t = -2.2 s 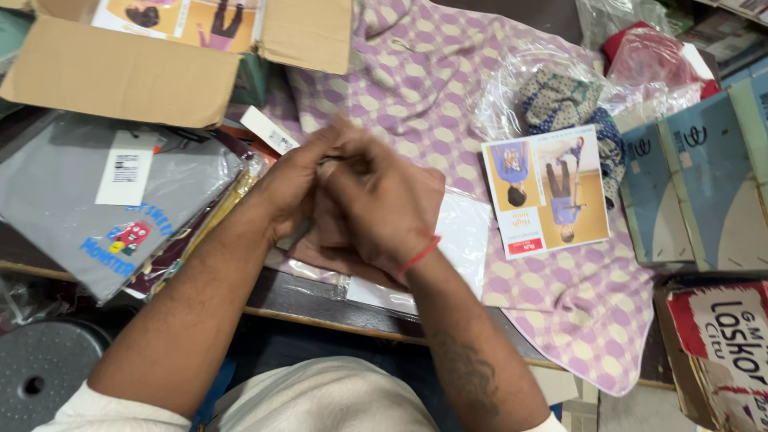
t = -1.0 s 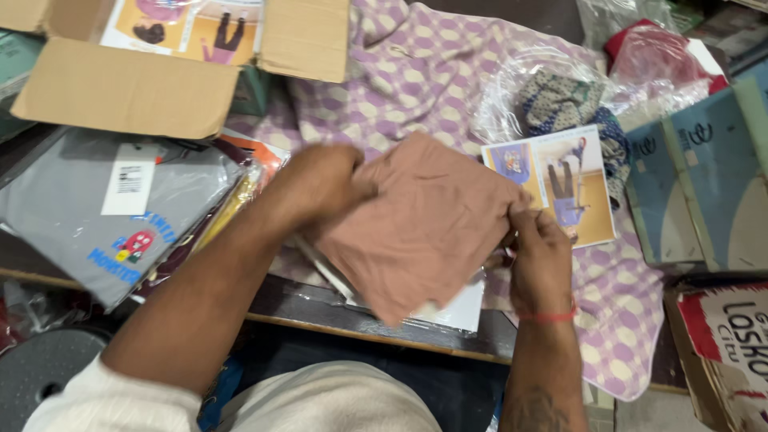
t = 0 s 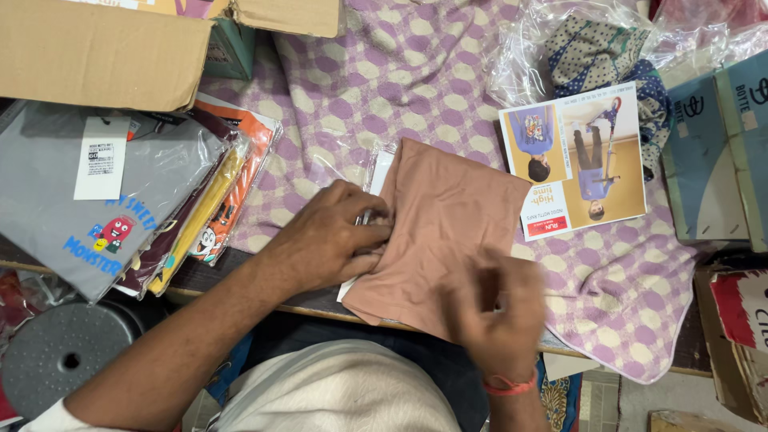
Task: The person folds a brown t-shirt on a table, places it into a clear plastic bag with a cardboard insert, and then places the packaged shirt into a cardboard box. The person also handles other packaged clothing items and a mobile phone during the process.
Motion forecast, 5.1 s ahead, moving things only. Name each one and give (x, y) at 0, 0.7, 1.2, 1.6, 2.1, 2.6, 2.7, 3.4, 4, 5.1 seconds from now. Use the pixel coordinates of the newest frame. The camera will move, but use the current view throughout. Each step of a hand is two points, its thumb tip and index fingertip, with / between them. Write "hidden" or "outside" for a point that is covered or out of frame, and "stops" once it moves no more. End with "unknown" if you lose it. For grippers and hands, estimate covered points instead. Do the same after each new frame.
brown t-shirt: (442, 238) (459, 227) (440, 240) (434, 252) (430, 263) (438, 266) (443, 257) (431, 250) (432, 260) (540, 268)
left hand: (375, 260)/(385, 237) (395, 267)/(395, 259) (376, 240)/(364, 245) (390, 268)/(379, 243) (380, 298)/(363, 273) (369, 305)/(380, 294) (369, 279)/(381, 272) (367, 288)/(337, 295) (371, 308)/(344, 272) (440, 354)/(459, 311)
right hand: (445, 277)/(480, 247) (493, 270)/(488, 254) (420, 295)/(413, 272) (474, 311)/(479, 311) (477, 336)/(482, 304) (475, 342)/(471, 332) (498, 334)/(496, 319) (476, 326)/(478, 338) (464, 331)/(479, 308) (525, 334)/(521, 327)

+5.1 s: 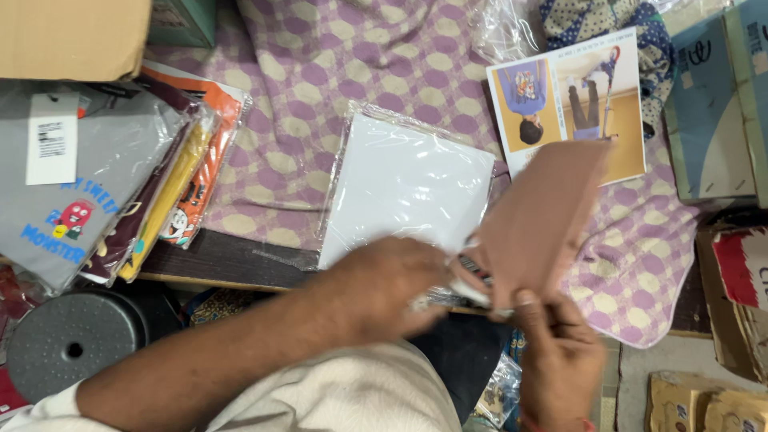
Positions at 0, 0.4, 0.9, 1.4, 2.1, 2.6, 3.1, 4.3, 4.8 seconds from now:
brown t-shirt: (540, 228) (687, 222) (726, 307) (702, 237) (434, 294) (433, 285) (433, 268) (496, 254) (442, 226)
clear plastic bag with cardboard insert: (408, 198) (409, 214) (408, 119) (395, 140) (379, 144) (383, 135) (410, 128) (482, 138) (392, 141)
left hand: (437, 322)/(455, 277) (380, 290)/(407, 250) (312, 97)/(325, 85) (383, 174)/(361, 104) (365, 214)/(383, 193) (372, 222)/(390, 193) (370, 222)/(393, 191) (469, 318)/(486, 271) (366, 143)/(436, 161)
right hand: (526, 296)/(522, 290) (645, 305)/(646, 298) (728, 340)/(725, 336) (677, 342)/(681, 326) (498, 343)/(499, 317) (494, 315)/(489, 296) (495, 314)/(496, 288) (504, 261)/(518, 238) (400, 271)/(427, 239)

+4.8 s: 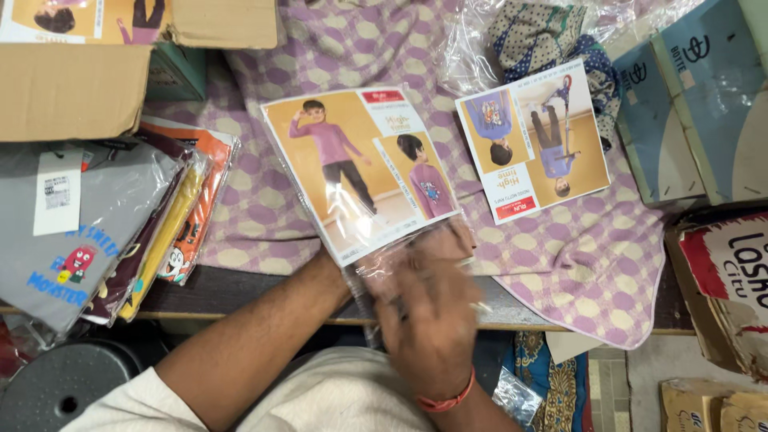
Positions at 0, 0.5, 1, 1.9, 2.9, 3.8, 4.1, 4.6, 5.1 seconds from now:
brown t-shirt: (414, 250) (390, 266) (490, 170) (388, 224) (365, 227) (364, 205) (375, 211) (371, 208) (378, 212)
clear plastic bag with cardboard insert: (362, 178) (371, 172) (489, 151) (388, 222) (365, 227) (364, 205) (375, 211) (371, 208) (378, 212)
left hand: (340, 181)/(405, 192) (324, 174)/(404, 174) (479, 353)/(450, 227) (354, 204)/(325, 176) (409, 266)/(423, 200) (459, 367)/(437, 272) (470, 361)/(432, 274) (433, 301)/(425, 281) (430, 285)/(422, 268)
right hand: (377, 295)/(398, 261) (360, 283)/(370, 231) (511, 262)/(478, 260) (474, 257)/(459, 241) (431, 314)/(432, 284) (477, 353)/(477, 354) (471, 374)/(465, 334) (486, 324)/(493, 301) (471, 304)/(473, 291)

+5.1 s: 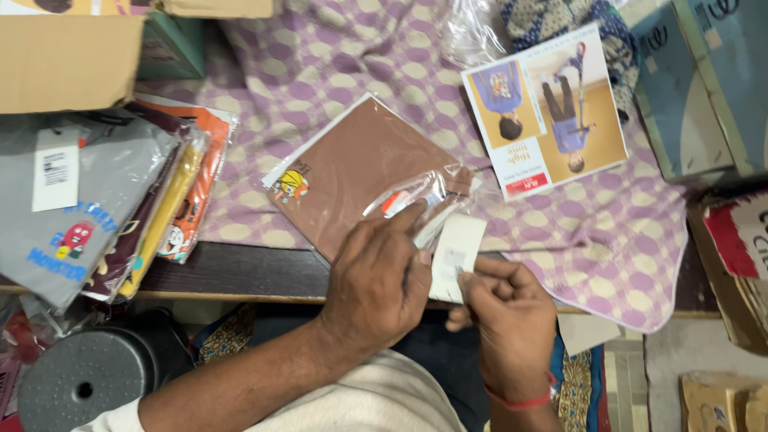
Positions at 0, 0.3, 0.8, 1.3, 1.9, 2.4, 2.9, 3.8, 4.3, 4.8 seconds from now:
brown t-shirt: (366, 180) (355, 173) (357, 164) (372, 177) (401, 178) (363, 270) outside (103, 305) (258, 216) (258, 216)
clear plastic bag with cardboard insert: (366, 180) (355, 173) (357, 164) (372, 177) (404, 174) (368, 260) outside (105, 298) (258, 216) (258, 216)
stack of packaged shirts with a grey one on top: (74, 202) (74, 202) (74, 202) (74, 202) (74, 202) (74, 202) (74, 202) (142, 279) (249, 245) (249, 245)
picture card of a boy in a blue shirt: (546, 112) (546, 112) (546, 112) (546, 112) (546, 112) (546, 112) (546, 112) (546, 112) (491, 89) outside
open cardboard box: (90, 36) (90, 36) (90, 36) (90, 36) (90, 36) (90, 36) (90, 36) (90, 36) (90, 36) outside
left hand: (422, 253)/(414, 236) (407, 250)/(405, 236) (413, 262)/(401, 263) (443, 239)/(437, 228) (500, 89)/(487, 69) (260, 89)/(236, 63) outside (112, 237)/(130, 207) (233, 120)/(204, 113) (188, 178)/(137, 146)
right hand: (469, 274)/(471, 261) (460, 275)/(463, 264) (447, 261)/(447, 248) (422, 303)/(428, 247) (535, 244)/(528, 239) (460, 256)/(460, 230) (256, 164)/(244, 177) (205, 232)/(263, 201) (498, 105)/(537, 88) (575, 53)/(638, 14)

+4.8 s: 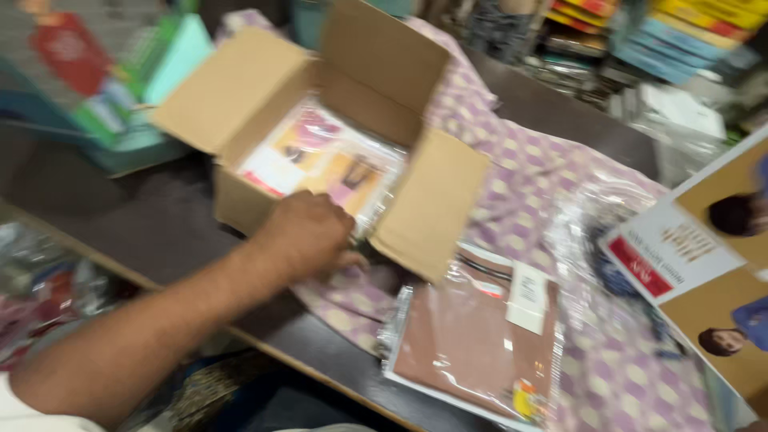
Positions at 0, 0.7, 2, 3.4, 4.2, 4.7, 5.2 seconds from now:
picture card of a boy in a blue shirt: (714, 270) (443, 188) (518, 224) (271, 278) (302, 276) (282, 185) (259, 168)
open cardboard box: (330, 156) (332, 157) (296, 163) (267, 145) (277, 166) stops
bundle of bagged cards of a boy in a purple shirt: (324, 162) (336, 169) (299, 169) (321, 177) (312, 183) (313, 130) (296, 157)
left hand: (360, 265)/(336, 230) (326, 178)/(307, 155) (348, 163)/(335, 162) (296, 256)/(297, 235) (297, 236)/(287, 224) (265, 156)/(245, 138) (241, 140)/(191, 107)
right hand: (686, 305)/(738, 298) (453, 230)/(508, 179) (505, 290)/(567, 259) (322, 164)/(357, 129) (324, 162)/(317, 129) (316, 80)/(311, 87) (369, 172)/(360, 154)

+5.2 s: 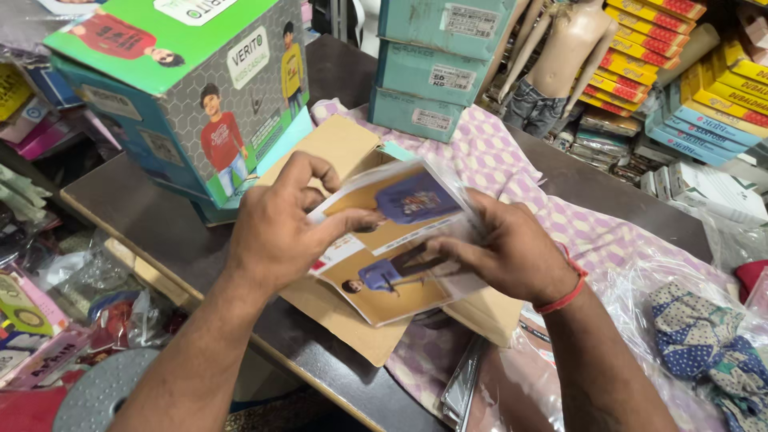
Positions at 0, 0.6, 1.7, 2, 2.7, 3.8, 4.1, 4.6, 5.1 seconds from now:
picture card of a boy in a blue shirt: (396, 244) (449, 306) (435, 290) (549, 277) (622, 343) (612, 365) (236, 226) (341, 230) (351, 192)
open cardboard box: (378, 240) (401, 230) (395, 226) stops
bundle of bagged cards of a boy in a purple shirt: (402, 228) (453, 283) (445, 269) (555, 249) (640, 323) (623, 347) (250, 226) (369, 232) (384, 184)
bagged card of a boy in a dark brown shirt: hidden hidden hidden (403, 230) (403, 230) (403, 230) (403, 230) (445, 206) (457, 159)
left hand: (364, 213)/(324, 183) (426, 184)/(434, 167) (471, 207)/(466, 195) (613, 176)/(547, 128) (578, 310)/(581, 221) (509, 323)/(525, 292) (291, 197)/(317, 182) (323, 193)/(319, 195) (321, 186)/(326, 174)
right hand: (458, 242)/(449, 226) (496, 298)/(490, 290) (496, 296)/(486, 265) (593, 287)/(589, 267) (633, 393)/(656, 361) (634, 404)/(638, 379) (466, 248)/(463, 224) (366, 210)/(361, 200) (481, 146)/(485, 150)

